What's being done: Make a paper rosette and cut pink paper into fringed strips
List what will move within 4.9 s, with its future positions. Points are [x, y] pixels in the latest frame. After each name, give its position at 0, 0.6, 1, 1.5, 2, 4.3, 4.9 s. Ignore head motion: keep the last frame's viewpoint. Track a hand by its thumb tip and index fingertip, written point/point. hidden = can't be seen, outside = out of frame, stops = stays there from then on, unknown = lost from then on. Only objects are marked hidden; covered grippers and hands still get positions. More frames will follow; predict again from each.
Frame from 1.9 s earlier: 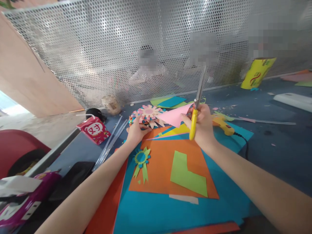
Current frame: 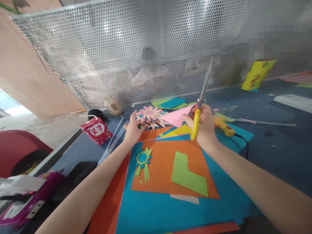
yellow-handled scissors: [198, 106] [203, 104] [201, 106] [202, 105] [201, 105] [177, 128] hidden
pink paper sheet: [177, 117] [178, 115] [178, 117] [178, 111] [180, 116] [124, 123] [113, 119]
left hand: [147, 125]/[137, 111] [151, 130]/[148, 117] [152, 131]/[149, 118] [154, 131]/[151, 118] [152, 130]/[151, 117] [108, 130]/[112, 128] [99, 133]/[100, 131]
right hand: [180, 114]/[195, 111] [183, 111]/[198, 110] [181, 112]/[197, 111] [182, 112]/[198, 110] [181, 112]/[198, 110] [170, 138]/[177, 129] unknown

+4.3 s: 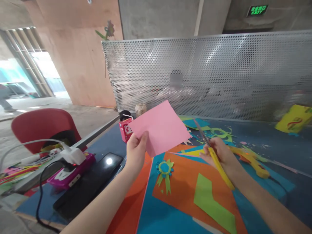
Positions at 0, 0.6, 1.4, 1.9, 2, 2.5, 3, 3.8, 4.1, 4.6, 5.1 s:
yellow-handled scissors: [210, 148] hidden hidden [204, 151] [204, 151] [204, 150] [204, 150] [203, 149] [203, 149] [204, 149] [206, 150]
pink paper sheet: [160, 128] [155, 123] [156, 124] [157, 125] [158, 125] [161, 126] [164, 128] [167, 130] [168, 130] [170, 133] [172, 134]
left hand: [148, 131]/[148, 130] [143, 131]/[142, 129] [143, 131]/[143, 129] [144, 131]/[144, 129] [144, 132]/[144, 129] [147, 132]/[147, 128] [148, 133]/[148, 130] [150, 134]/[150, 132] [151, 135]/[151, 132] [153, 136]/[153, 132] [155, 137]/[155, 134]

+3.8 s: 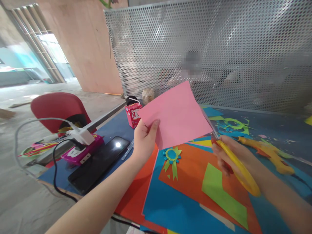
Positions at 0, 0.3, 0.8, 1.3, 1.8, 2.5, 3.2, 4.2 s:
yellow-handled scissors: [217, 139] [217, 139] [217, 139] [220, 140] [223, 143] [226, 146] [231, 149] [225, 142]
pink paper sheet: [176, 116] [177, 116] [179, 119] [182, 121] [185, 124] [187, 125] [190, 128] [190, 129]
left hand: [157, 120]/[158, 117] [158, 120]/[158, 118] [161, 121]/[160, 118] [163, 123]/[162, 119] [165, 124]/[165, 120] [167, 125]/[167, 121] [170, 127]/[171, 123] [170, 127]/[171, 125]

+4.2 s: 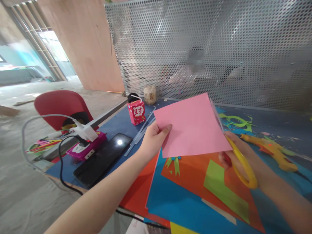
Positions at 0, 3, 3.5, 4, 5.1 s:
yellow-handled scissors: [228, 138] [204, 146] [218, 109] [224, 100] [257, 116]
pink paper sheet: [192, 126] [158, 105] [164, 107] [179, 117] [197, 139]
left hand: [172, 124]/[173, 122] [144, 112]/[143, 105] [147, 112]/[148, 107] [154, 116]/[157, 113] [175, 135]/[180, 136]
right hand: [218, 148]/[219, 146] [205, 152]/[206, 145] [217, 112]/[220, 112] [215, 105]/[213, 106] [222, 126]/[236, 122]

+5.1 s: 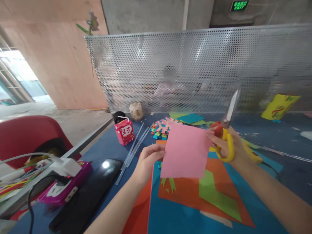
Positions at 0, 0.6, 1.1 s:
yellow-handled scissors: [226, 125] [216, 132] [216, 135]
pink paper sheet: [187, 151] [175, 138] [178, 154]
left hand: [167, 152]/[171, 152] [162, 140]/[164, 141] [164, 141]/[164, 148]
right hand: [204, 136]/[214, 131] [199, 141]/[206, 136] [196, 147]/[206, 139]

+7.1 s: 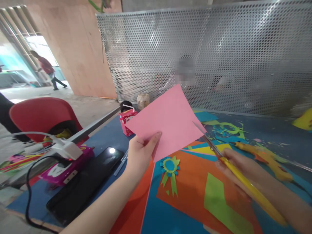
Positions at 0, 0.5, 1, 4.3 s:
pink paper sheet: [167, 122] [169, 124] [171, 125] [193, 152]
left hand: [160, 134]/[161, 139] [162, 134]/[163, 138] [163, 134]/[164, 137] [181, 153]/[182, 154]

